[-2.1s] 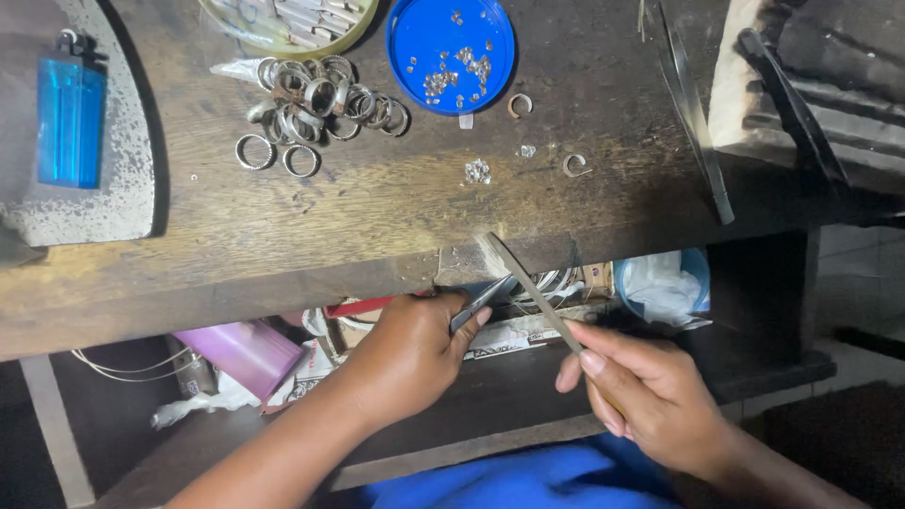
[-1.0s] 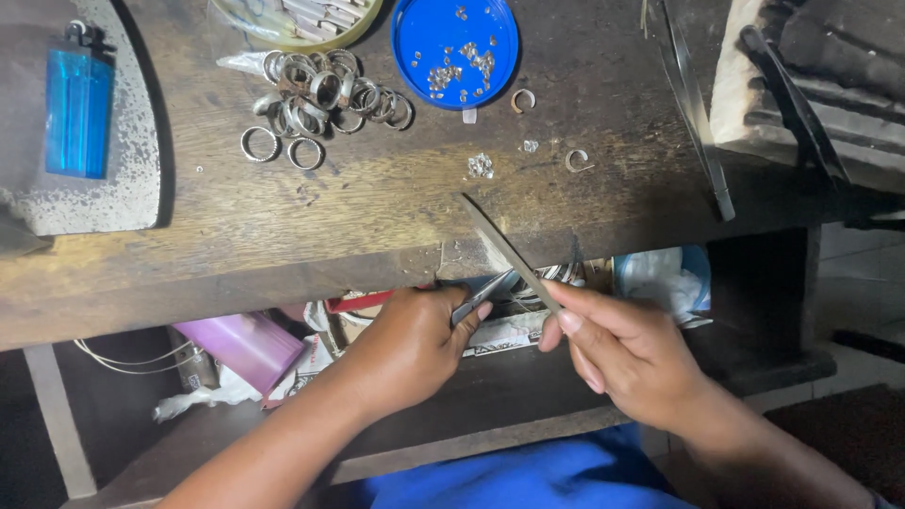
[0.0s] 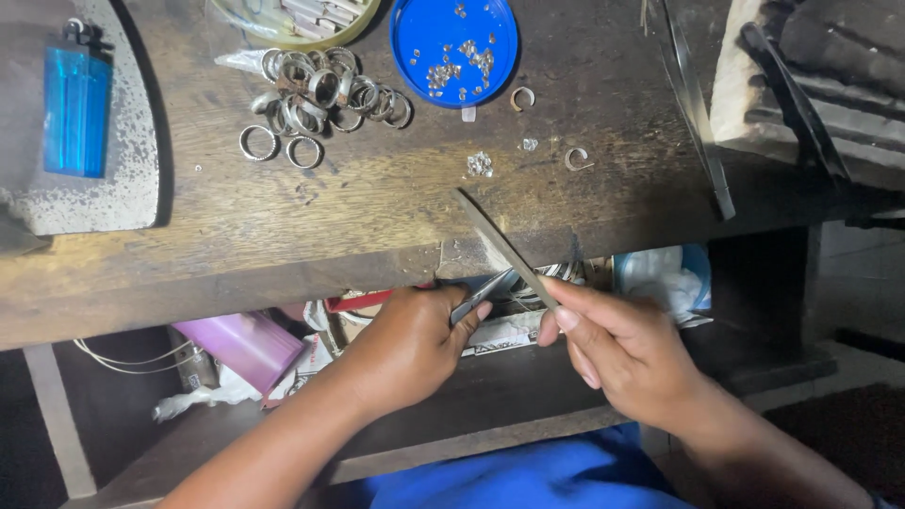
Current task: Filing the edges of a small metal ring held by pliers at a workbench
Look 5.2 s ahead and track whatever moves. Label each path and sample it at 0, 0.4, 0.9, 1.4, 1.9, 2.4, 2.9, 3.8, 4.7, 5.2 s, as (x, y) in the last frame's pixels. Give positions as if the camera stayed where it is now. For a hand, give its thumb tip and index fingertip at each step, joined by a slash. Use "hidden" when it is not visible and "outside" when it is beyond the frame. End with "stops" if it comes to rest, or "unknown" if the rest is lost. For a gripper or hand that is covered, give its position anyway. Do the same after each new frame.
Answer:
metal file with wooden handle: (525, 271) (525, 270) (544, 262) (570, 250) (563, 244) (552, 239) (587, 316) (558, 335) (533, 288) (541, 297)
needle-nose pliers: (472, 301) (471, 301) (493, 327) (498, 343) (495, 336) (490, 327) (475, 306) stops
tiny metal ring: (513, 269) (513, 270) (543, 306) (549, 314) (546, 311) (542, 295) (508, 267) stops
left hand: (487, 311)/(462, 331) (486, 310)/(463, 330) (508, 342)/(481, 356) (523, 359)/(493, 366) (517, 349)/(486, 358) (507, 338)/(480, 358) (497, 315)/(463, 350) (504, 316)/(468, 352) (499, 315)/(470, 346) (498, 312)/(480, 341)
right hand: (566, 320)/(543, 279) (571, 317)/(546, 273) (542, 319)/(556, 251) (561, 322)/(587, 237) (557, 319)/(574, 237) (551, 310)/(566, 229) (603, 359)/(586, 291) (590, 375)/(563, 330) (566, 335)/(545, 287) (573, 341)/(553, 295)

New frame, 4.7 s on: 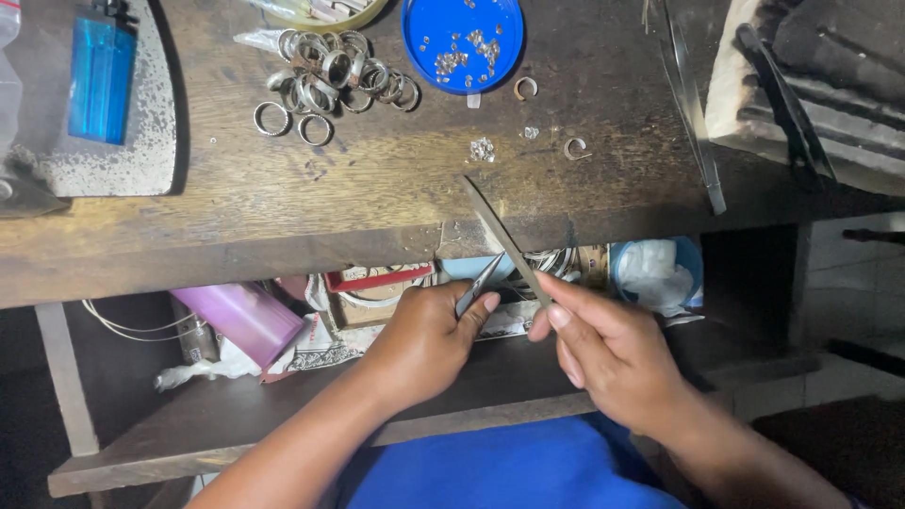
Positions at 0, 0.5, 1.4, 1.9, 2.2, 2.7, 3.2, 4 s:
metal file with wooden handle: (527, 274) (535, 283) (522, 262) (548, 264) (552, 264) (552, 260) (563, 244) (544, 293)
needle-nose pliers: (472, 291) (473, 291) (472, 291) (493, 332) (494, 339) (493, 338) (479, 305) (470, 290)
tiny metal ring: (505, 252) (507, 251) (506, 253) (544, 316) (544, 324) (544, 322) (522, 275) (507, 254)
left hand: (494, 300)/(465, 329) (493, 297)/(475, 324) (492, 297)/(461, 329) (516, 345)/(488, 351) (518, 354)/(495, 350) (516, 351)/(484, 352) (493, 317)/(471, 330) (483, 295)/(461, 320)
right hand: (557, 319)/(538, 274) (563, 326)/(546, 281) (558, 303)/(535, 263) (552, 332)/(559, 252) (552, 331)/(569, 260) (550, 330)/(565, 253) (559, 312)/(573, 234) (579, 336)/(555, 292)

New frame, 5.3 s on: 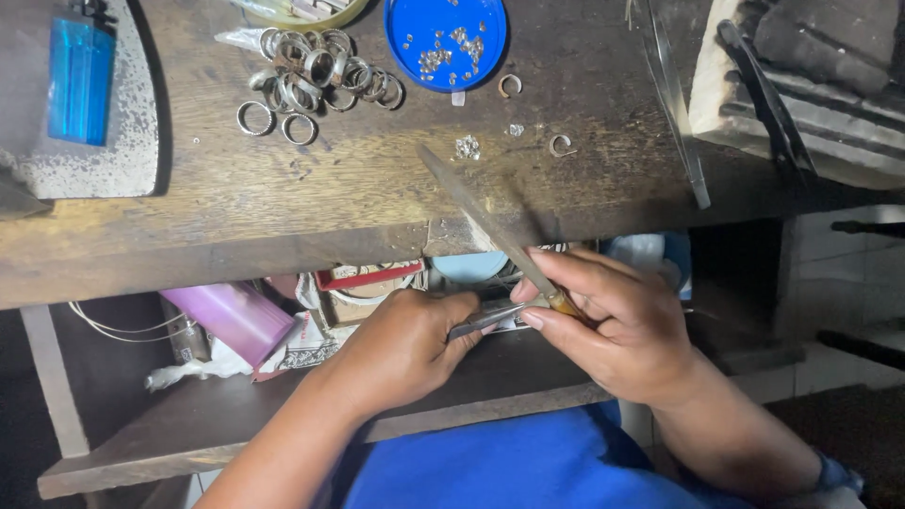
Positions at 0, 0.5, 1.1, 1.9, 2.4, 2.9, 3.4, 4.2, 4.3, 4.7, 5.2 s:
metal file with wooden handle: (523, 262) (534, 261) (535, 254) (532, 280) (546, 246) (527, 276) (529, 284) (525, 272) (538, 254) (566, 293) (540, 295)
needle-nose pliers: (477, 324) (477, 333) (476, 328) (455, 286) (464, 296) (476, 336) (474, 340) (475, 331) (466, 308) (456, 284) (459, 287)
tiny metal ring: (525, 305) (528, 317) (527, 311) (493, 253) (506, 269) (530, 322) (529, 327) (526, 316) (515, 280) (497, 248) (498, 251)
left hand: (482, 335)/(463, 333) (497, 347)/(470, 343) (490, 339)/(468, 340) (469, 283)/(451, 312) (478, 304)/(448, 318) (477, 344)/(457, 345) (490, 348)/(473, 347) (486, 341)/(468, 337) (479, 319)/(449, 329) (471, 288)/(448, 307) (469, 289)/(454, 307)
right hand: (527, 316)/(533, 254) (527, 321)/(548, 259) (529, 323)/(542, 245) (563, 300)/(534, 275) (580, 279)/(556, 238) (531, 323)/(534, 262) (527, 326)/(544, 274) (528, 317)/(538, 261) (539, 304)/(544, 245) (599, 328)/(576, 283) (577, 336)/(553, 293)

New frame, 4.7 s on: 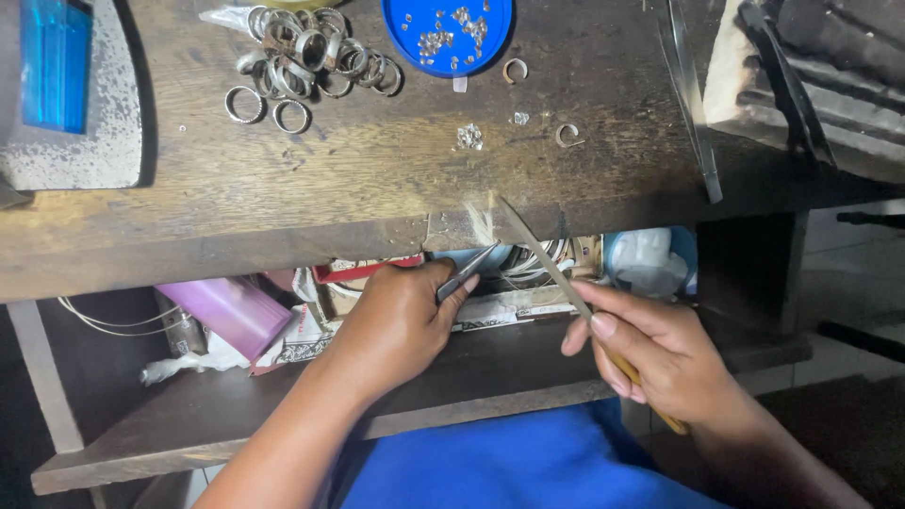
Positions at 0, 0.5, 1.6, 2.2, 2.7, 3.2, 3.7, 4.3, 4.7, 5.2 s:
metal file with wooden handle: (568, 290) (542, 292) (527, 265) (528, 261) (571, 287) (554, 287) (531, 266) (563, 275) (536, 274) (555, 222)
needle-nose pliers: (455, 280) (458, 282) (472, 327) (471, 326) (453, 281) (455, 281) (452, 280) (455, 280) (453, 281) (463, 298)
tiny metal ring: (498, 243) (498, 246) (524, 315) (523, 310) (493, 246) (497, 247) (493, 244) (497, 245) (494, 247) (514, 272)
left hand: (471, 284)/(446, 304) (469, 285)/(452, 303) (488, 337)/(466, 339) (486, 336)/(467, 332) (463, 284)/(441, 309) (456, 283)/(442, 310) (463, 278)/(448, 311) (470, 284)/(444, 309) (468, 285)/(444, 309) (479, 307)/(444, 326)
right hand: (603, 327)/(580, 280) (579, 335)/(555, 291) (529, 317)/(541, 256) (532, 313)/(545, 251) (601, 308)/(569, 278) (588, 311)/(559, 281) (566, 297)/(537, 267) (597, 310)/(575, 270) (571, 309)/(544, 268) (565, 286)/(564, 223)

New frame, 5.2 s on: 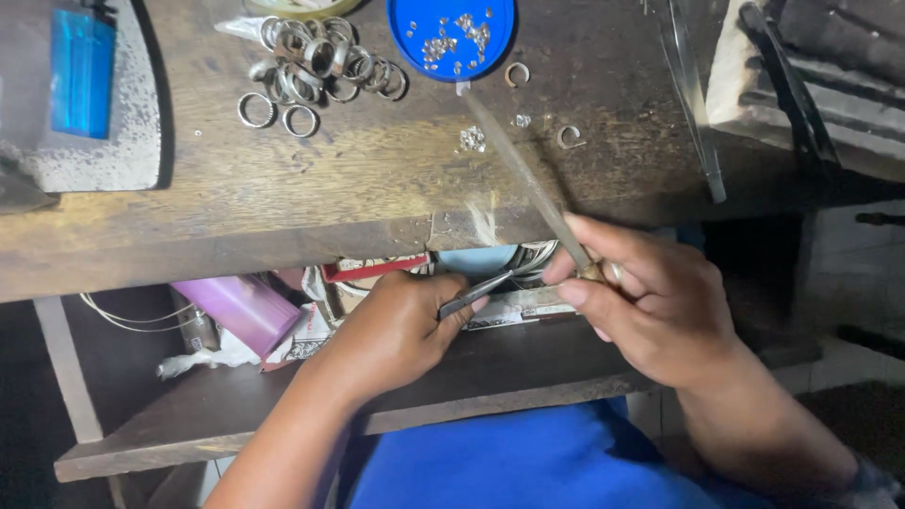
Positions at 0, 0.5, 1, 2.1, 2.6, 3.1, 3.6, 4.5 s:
metal file with wooden handle: (556, 222) (523, 262) (525, 256) (523, 255) (523, 253) (544, 237) (552, 289) (530, 269)
needle-nose pliers: (467, 297) (471, 321) (472, 324) (469, 323) (468, 322) (453, 285) stops
tiny metal ring: (516, 271) (524, 306) (525, 309) (521, 308) (521, 304) (495, 252) (499, 246) (500, 243)
left hand: (482, 305)/(447, 324) (496, 332)/(464, 337) (493, 333)/(464, 336) (490, 334)/(466, 335) (488, 331)/(461, 334) (471, 289)/(441, 309) stops
right hand: (566, 285)/(565, 224) (529, 308)/(535, 248) (526, 318)/(537, 245) (525, 313)/(536, 245) (526, 309)/(537, 241) (552, 297)/(553, 227) (584, 316)/(554, 276) (564, 302)/(539, 266)

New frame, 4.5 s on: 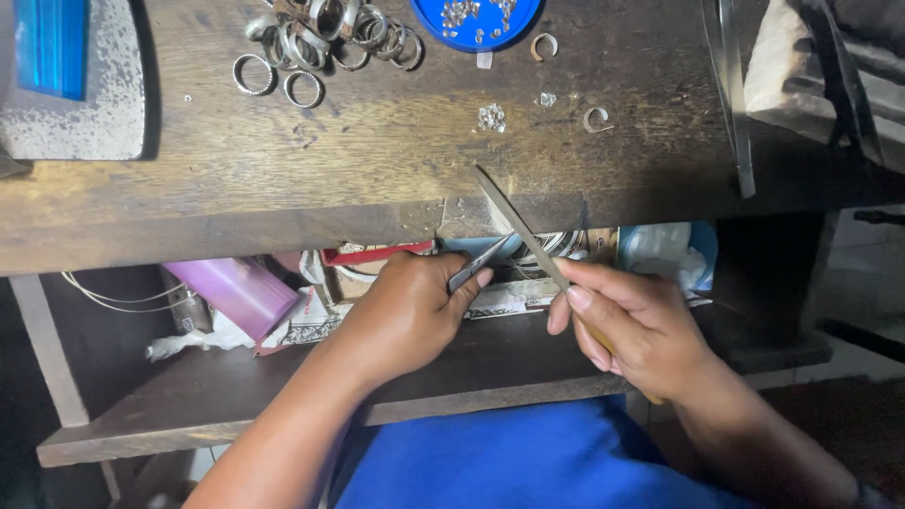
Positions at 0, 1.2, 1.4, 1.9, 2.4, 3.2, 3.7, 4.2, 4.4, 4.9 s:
metal file with wooden handle: (546, 262) (544, 241) (572, 274) (589, 196) (631, 172) (652, 46) (657, 42) (571, 39) (537, 31) (604, 65)
needle-nose pliers: (468, 270) (467, 270) (469, 270) (475, 290) (479, 320) (294, 125) (281, 110) (276, 117) (272, 113) (264, 103)
tiny metal ring: (513, 232) (512, 234) (515, 233) (530, 263) hidden hidden hidden hidden hidden hidden
left hand: (487, 277)/(452, 306) (483, 277)/(454, 303) (482, 278)/(458, 302) (471, 305)/(452, 305) (511, 324)/(469, 336) (383, 134)/(389, 178) (380, 126)/(392, 165) (371, 124)/(362, 184) (366, 123)/(358, 179) (362, 120)/(355, 166)
right hand: (580, 297)/(556, 258) (576, 279)/(553, 240) (608, 316)/(588, 271) (589, 261)/(589, 192) (609, 242)/(612, 149) (634, 126)/(649, 32) (636, 124)/(654, 27) (555, 129)/(582, 27) (527, 105)/(545, 10) (590, 152)/(617, 58)

